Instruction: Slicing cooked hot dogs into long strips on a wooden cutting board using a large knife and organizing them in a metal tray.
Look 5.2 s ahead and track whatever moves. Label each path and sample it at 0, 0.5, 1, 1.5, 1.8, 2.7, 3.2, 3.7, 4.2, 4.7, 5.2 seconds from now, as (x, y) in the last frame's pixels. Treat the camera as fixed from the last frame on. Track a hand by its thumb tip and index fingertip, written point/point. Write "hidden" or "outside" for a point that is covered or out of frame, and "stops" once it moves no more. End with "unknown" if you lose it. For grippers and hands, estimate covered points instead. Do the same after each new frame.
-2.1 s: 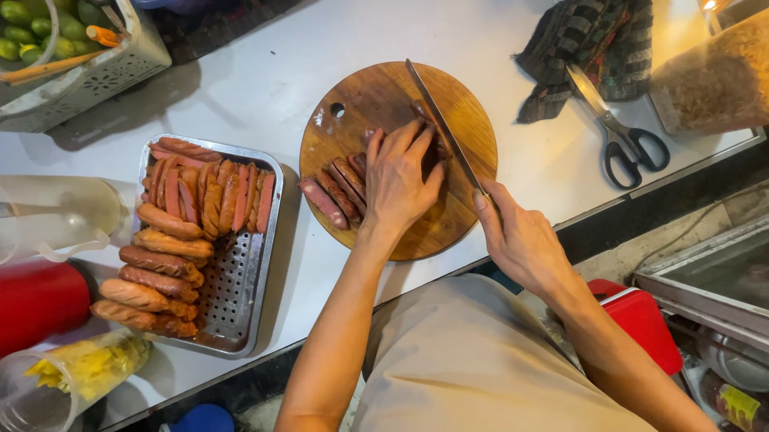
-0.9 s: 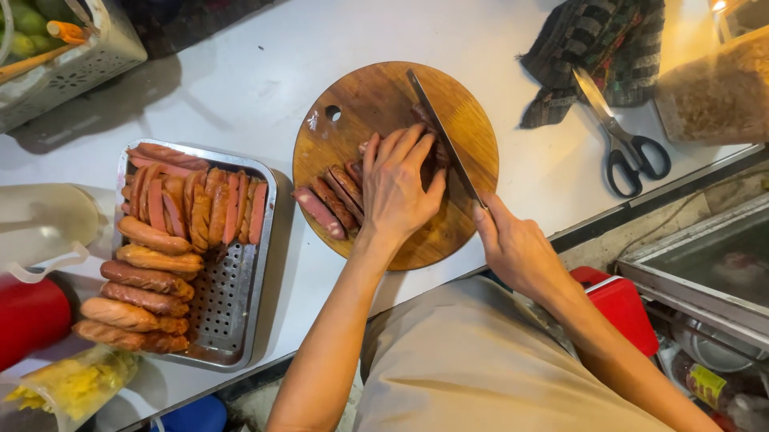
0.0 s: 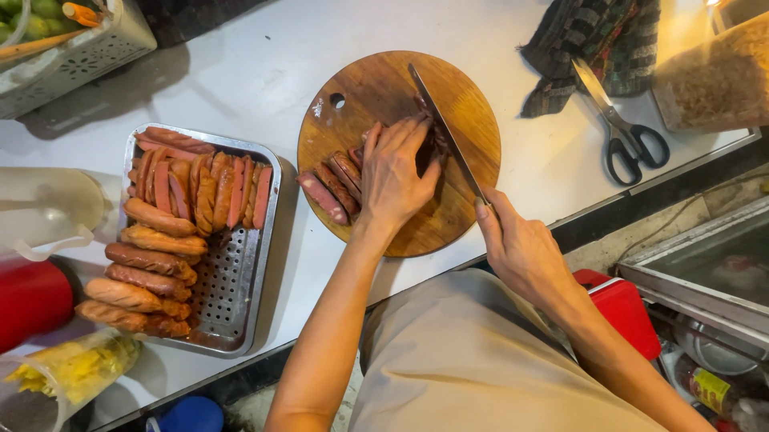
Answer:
large kitchen knife: (453, 142) (454, 144) (465, 129) (459, 145) (452, 151) (447, 137) (443, 136) (452, 152) (436, 123) (442, 141) (447, 155)
browned scored hot dog: (433, 126) (433, 128) (433, 124) (441, 120) (446, 117) (446, 117) (446, 117) (446, 117) (446, 117) hidden hidden
browned scored hot dog: hidden hidden hidden (393, 132) (376, 107) (427, 122) (426, 123) (428, 124) (429, 126) stops
left hand: (439, 161)/(428, 122) (441, 161)/(430, 123) (433, 158)/(427, 121) (391, 144)/(390, 119) (379, 118)/(380, 100) (430, 152)/(422, 120) stops
right hand: (481, 209)/(476, 192) (480, 212)/(476, 195) (490, 199)/(484, 180) (490, 215)/(481, 198) (487, 216)/(475, 200) (479, 205)/(474, 188) (476, 203)/(469, 188) (480, 216)/(476, 202) (468, 191)/(463, 180) (475, 209)/(468, 194) (477, 221)/(475, 202)

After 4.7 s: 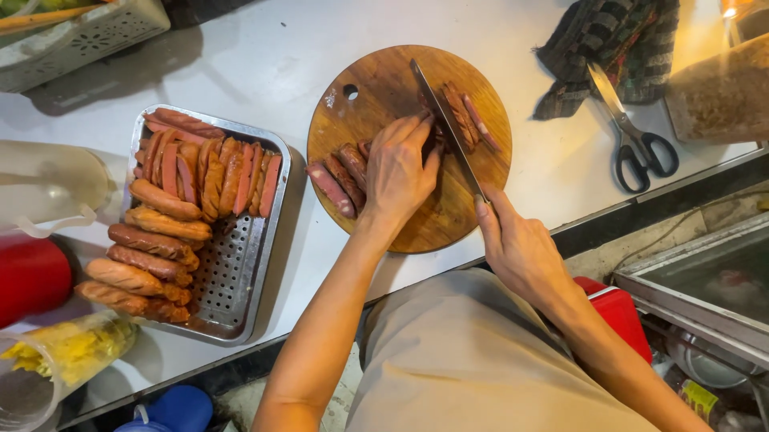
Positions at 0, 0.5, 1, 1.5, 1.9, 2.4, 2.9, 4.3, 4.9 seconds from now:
large kitchen knife: (453, 137) (458, 151) (457, 145) (454, 144) (452, 139) (464, 129) (448, 150) (443, 147) (429, 126)
browned scored hot dog: (437, 127) (438, 126) (437, 123) (434, 126) (435, 125) (432, 124) (454, 116) stops
browned scored hot dog: hidden hidden hidden hidden hidden hidden (402, 161) (420, 132) (422, 131)
left hand: (440, 151)/(433, 118) (439, 152)/(433, 120) (442, 154)/(433, 119) (439, 153)/(431, 121) (441, 153)/(433, 121) (432, 148)/(424, 119) (418, 190)/(389, 119) (435, 164)/(420, 133) (434, 165)/(420, 133)
right hand: (484, 207)/(477, 192) (485, 219)/(483, 200) (484, 216)/(481, 198) (480, 213)/(477, 193) (477, 203)/(473, 190) (490, 202)/(485, 185) (482, 214)/(475, 197) (476, 213)/(472, 198) (465, 192)/(459, 178)

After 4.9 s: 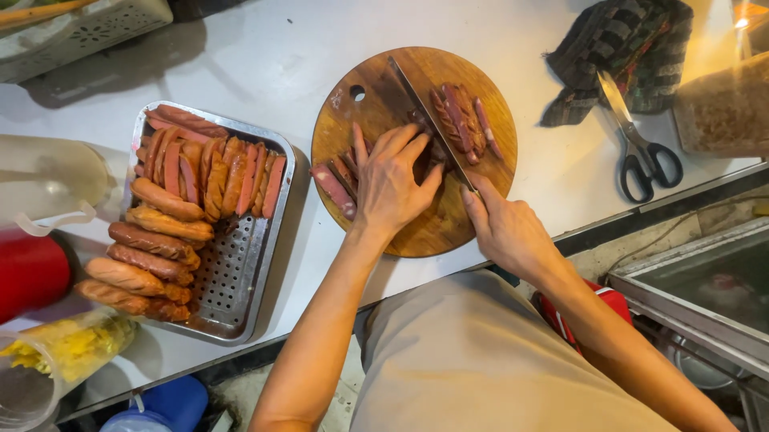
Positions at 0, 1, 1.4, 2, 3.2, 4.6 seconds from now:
large kitchen knife: (436, 132) (448, 159) (437, 145) (456, 143) (441, 154) (440, 150)
browned scored hot dog: hidden hidden hidden (394, 173) (418, 141) (410, 142)
left hand: (440, 171)/(427, 139) (433, 170)/(422, 138) (434, 171)/(422, 140) (418, 182)/(397, 132) (425, 178)/(416, 138) (428, 176)/(410, 140)
right hand: (470, 199)/(465, 185) (482, 226)/(477, 208) (471, 210)/(465, 196) (484, 215)/(478, 196) (470, 220)/(464, 202) (472, 219)/(465, 202)

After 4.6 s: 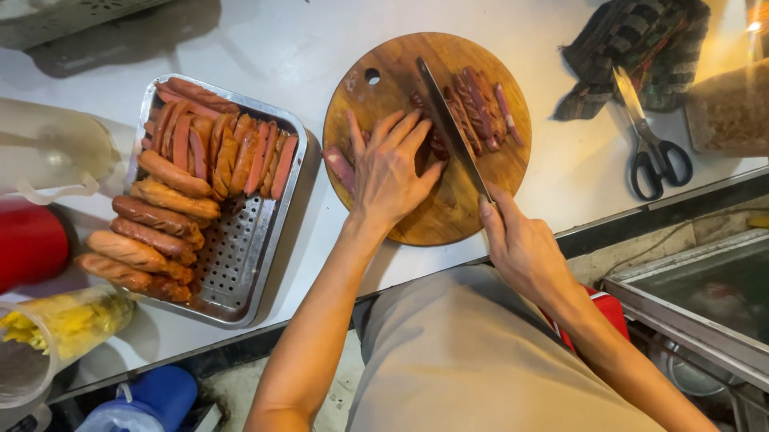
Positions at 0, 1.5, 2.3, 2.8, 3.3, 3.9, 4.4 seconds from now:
large kitchen knife: (458, 137) (468, 130) (456, 147) (426, 153) (435, 157) (449, 148) (445, 139)
browned scored hot dog: (430, 125) (454, 125) stops
browned scored hot dog: hidden hidden (423, 129) (393, 132) (397, 129) (420, 130) (422, 126)
left hand: (442, 163)/(427, 125) (432, 168)/(414, 119) (427, 169)/(417, 117) (384, 151)/(371, 134) (411, 145)/(391, 138) (420, 154)/(409, 144) (425, 159)/(419, 126)
right hand: (487, 208)/(479, 191) (491, 208)/(484, 188) (486, 212)/(473, 194) (468, 224)/(458, 205) (476, 223)/(464, 212) (484, 215)/(469, 200) (477, 210)/(467, 190)

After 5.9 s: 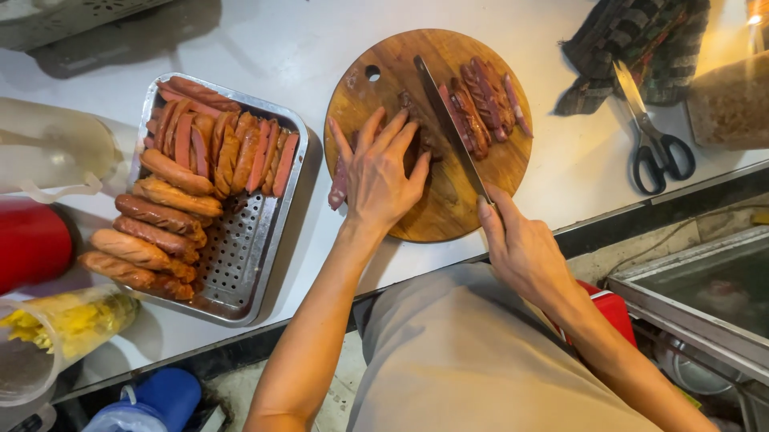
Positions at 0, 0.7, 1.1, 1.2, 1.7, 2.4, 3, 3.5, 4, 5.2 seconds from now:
large kitchen knife: (457, 137) (441, 152) (429, 136) (432, 135) (451, 139) (439, 152) (430, 145) (435, 155) (419, 138) (428, 151)
browned scored hot dog: (421, 126) (414, 127) (406, 129) (410, 128) (441, 125) stops
browned scored hot dog: hidden hidden hidden hidden (383, 164) (412, 156) (410, 137) (407, 136) stops
left hand: (425, 155)/(413, 124) (421, 158)/(413, 129) (424, 160)/(414, 130) (424, 160)/(413, 129) (388, 153)/(368, 148) (427, 195)/(417, 162) (423, 165)/(405, 124) (424, 166)/(403, 127) (425, 170)/(403, 131) (425, 169)/(403, 136)
right hand: (486, 209)/(481, 190) (471, 222)/(466, 201) (461, 208)/(458, 190) (463, 207)/(458, 188) (479, 213)/(473, 195) (471, 218)/(463, 198) (466, 211)/(459, 193) (467, 217)/(462, 203) (459, 203)/(454, 187) (461, 217)/(456, 202)

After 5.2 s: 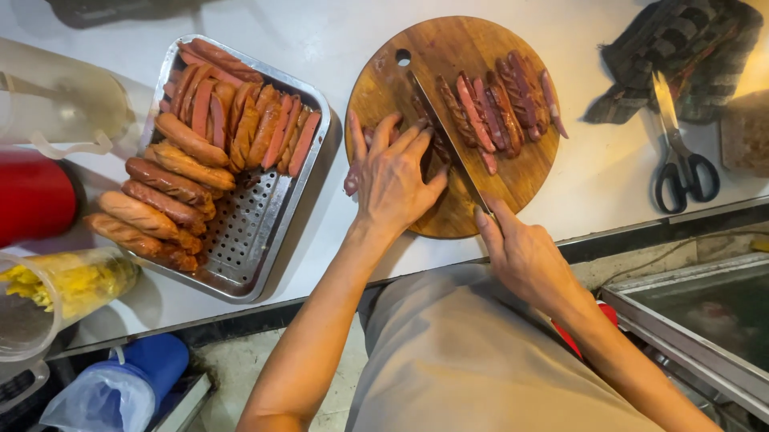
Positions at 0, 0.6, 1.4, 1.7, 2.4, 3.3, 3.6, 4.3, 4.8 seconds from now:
large kitchen knife: (453, 148) (477, 136) (465, 157) (466, 153) (449, 143) (458, 146) (447, 145) (454, 160) (448, 155)
browned scored hot dog: (434, 130) (460, 119) stops
browned scored hot dog: hidden (421, 171) (430, 130) (438, 130) (434, 129) (424, 129) (427, 131) (420, 133) (416, 129)
pale pink hot dog: (354, 172) (356, 154) (358, 135) stops
left hand: (447, 166)/(429, 130) (433, 162)/(416, 129) (427, 146)/(413, 123) (428, 151)/(419, 120) (433, 157)/(422, 121) (434, 159)/(419, 125) stops
right hand: (480, 219)/(475, 203) (501, 213)/(494, 191) (494, 227)/(484, 209) (497, 222)/(490, 207) (480, 212)/(473, 194) (488, 219)/(483, 201) (480, 219)/(475, 198) (483, 230)/(478, 208) (483, 217)/(479, 198)

